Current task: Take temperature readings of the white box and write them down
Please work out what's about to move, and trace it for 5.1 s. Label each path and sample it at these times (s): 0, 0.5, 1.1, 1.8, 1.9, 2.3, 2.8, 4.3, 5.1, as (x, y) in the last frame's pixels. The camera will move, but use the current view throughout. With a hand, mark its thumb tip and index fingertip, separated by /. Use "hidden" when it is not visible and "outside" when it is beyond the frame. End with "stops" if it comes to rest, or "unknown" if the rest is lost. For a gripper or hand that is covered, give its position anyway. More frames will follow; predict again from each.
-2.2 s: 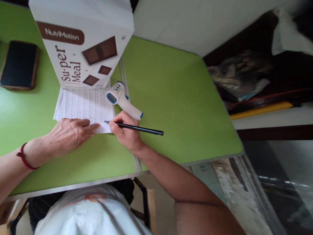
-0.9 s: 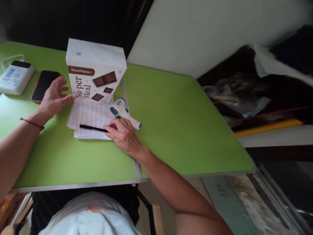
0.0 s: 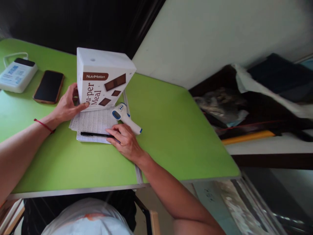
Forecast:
white NutriMotion Super Meal box: (104, 81) (100, 83) (108, 88) (107, 88) (108, 88) (107, 88) (107, 88) (107, 88) (98, 77)
white and blue infrared thermometer: (126, 118) (126, 117) (117, 130) (117, 129) (117, 130) (116, 130) (115, 129) (115, 129) (134, 119)
left hand: (91, 105)/(84, 85) (86, 100)/(88, 94) (92, 106)/(93, 95) (95, 116)/(93, 99) (95, 116)/(93, 99) (95, 116)/(93, 99) (94, 116)/(93, 99) (95, 117)/(93, 99) (92, 106)/(80, 83)
right hand: (108, 138)/(104, 132) (120, 123)/(126, 113) (108, 145)/(110, 136) (116, 134)/(108, 135) (116, 135)/(109, 135) (116, 138)/(109, 137) (114, 137)/(107, 137) (114, 137)/(107, 135) (130, 125)/(123, 125)

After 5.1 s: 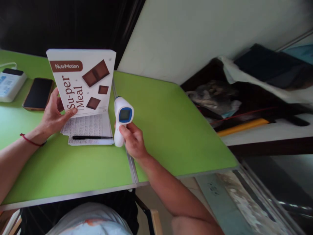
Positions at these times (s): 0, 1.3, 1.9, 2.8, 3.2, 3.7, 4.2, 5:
black pen: (92, 138) (92, 138) (98, 136) (94, 137) (94, 137) (94, 136) (139, 139) (126, 141)
left hand: (80, 110)/(68, 89) (71, 103)/(68, 90) (94, 143)/(94, 146) (95, 154)/(98, 153) (96, 156)/(99, 153) (97, 157)/(101, 152) (97, 156)/(100, 153) (98, 156)/(101, 151)
right hand: (119, 126)/(114, 126) (108, 130)/(107, 128) (104, 138)/(104, 136) (105, 138)/(104, 137) (105, 139)/(104, 137) (105, 139)/(104, 139) (115, 134)/(117, 133) (106, 137)/(108, 141)

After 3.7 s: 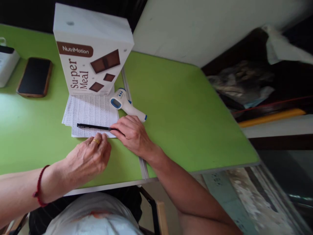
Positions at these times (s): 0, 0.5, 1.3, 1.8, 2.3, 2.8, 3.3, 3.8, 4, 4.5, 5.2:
black pen: (98, 127) (156, 132) (137, 133) (137, 134) (138, 133) (139, 133) stops
right hand: (110, 130)/(109, 130) (123, 125)/(125, 124) (112, 128)/(114, 133) (112, 129)/(114, 133) (113, 128)/(115, 132) (113, 128)/(116, 133) (114, 128)/(117, 132) (114, 128)/(117, 133) (116, 128)/(119, 133) stops

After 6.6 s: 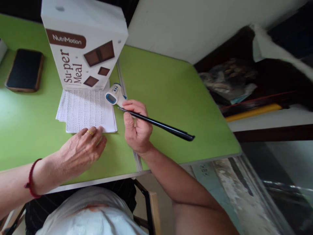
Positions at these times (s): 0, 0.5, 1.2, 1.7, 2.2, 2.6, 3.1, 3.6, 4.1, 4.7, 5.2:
white NutriMotion Super Meal box: (85, 48) (85, 48) (84, 50) (83, 52) (74, 41) (92, 60) stops
white and blue infrared thermometer: (120, 100) (120, 100) (119, 100) (123, 84) (118, 102) (109, 109) stops
black pen: (154, 122) (94, 114) (88, 123) stops
left hand: (95, 143)/(100, 142) (86, 130)/(81, 135) (74, 87)/(67, 60) (73, 86)/(64, 60) (69, 72)/(66, 72) (81, 84)/(76, 80) unknown
right hand: (127, 115)/(120, 109) (104, 120)/(102, 118) (114, 109)/(118, 97) (119, 97)/(123, 92) (108, 114)/(105, 110) (101, 117)/(102, 116) (100, 114)/(101, 116) (99, 114)/(100, 117) (100, 113)/(100, 118) (100, 113)/(100, 117) (98, 115)/(99, 116)

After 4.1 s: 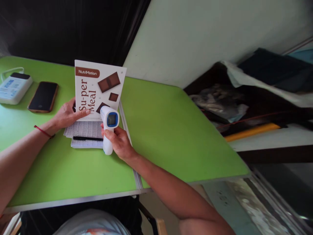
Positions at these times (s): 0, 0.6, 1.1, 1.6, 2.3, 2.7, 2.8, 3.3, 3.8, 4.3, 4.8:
white NutriMotion Super Meal box: (99, 91) (99, 91) (98, 91) (94, 89) (92, 83) (86, 83) (87, 82) (92, 88) stops
white and blue infrared thermometer: (109, 128) (109, 127) (108, 128) (115, 125) (122, 116) (120, 118) (119, 119) (126, 122) stops
black pen: (91, 138) (91, 138) (91, 138) (91, 138) (91, 138) (91, 138) (91, 138) (103, 133) (137, 132) (132, 138) (131, 142)
left hand: (92, 112)/(87, 104) (92, 112)/(87, 104) (91, 112)/(86, 104) (88, 110)/(82, 99) (83, 103)/(78, 88) (81, 102)/(74, 94) (80, 101)/(69, 93) (103, 126)/(98, 125) (100, 153)/(105, 147) (105, 158)/(106, 148) (108, 164)/(107, 150)
right hand: (103, 130)/(103, 134) (103, 130)/(103, 133) (101, 132)/(103, 133) (109, 131)/(109, 133) (116, 123)/(118, 120) (117, 126)/(121, 118) (117, 127)/(121, 117) (107, 135)/(107, 135) (115, 127)/(118, 128) (114, 137)/(117, 139) (111, 141)/(113, 144)

